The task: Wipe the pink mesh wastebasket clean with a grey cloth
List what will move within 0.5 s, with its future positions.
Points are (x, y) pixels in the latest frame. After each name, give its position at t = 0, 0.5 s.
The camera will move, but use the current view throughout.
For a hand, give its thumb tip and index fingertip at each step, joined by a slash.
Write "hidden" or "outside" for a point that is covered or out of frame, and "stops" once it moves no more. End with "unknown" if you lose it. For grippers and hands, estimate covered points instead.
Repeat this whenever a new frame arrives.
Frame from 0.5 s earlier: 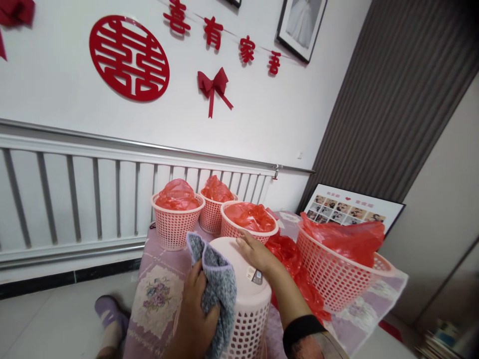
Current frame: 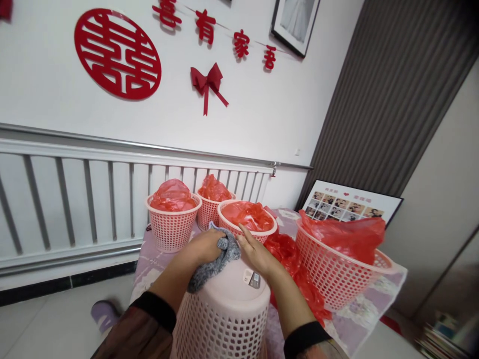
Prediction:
grey cloth: (215, 259) (224, 253)

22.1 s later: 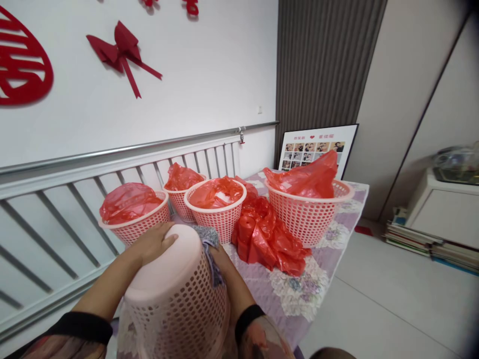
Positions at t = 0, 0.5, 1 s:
pink mesh wastebasket: (178, 297) (175, 307) (191, 293)
grey cloth: (212, 251) (223, 294) (159, 303)
right hand: (202, 242)/(198, 236) (218, 294)/(215, 287) (147, 344)/(145, 321)

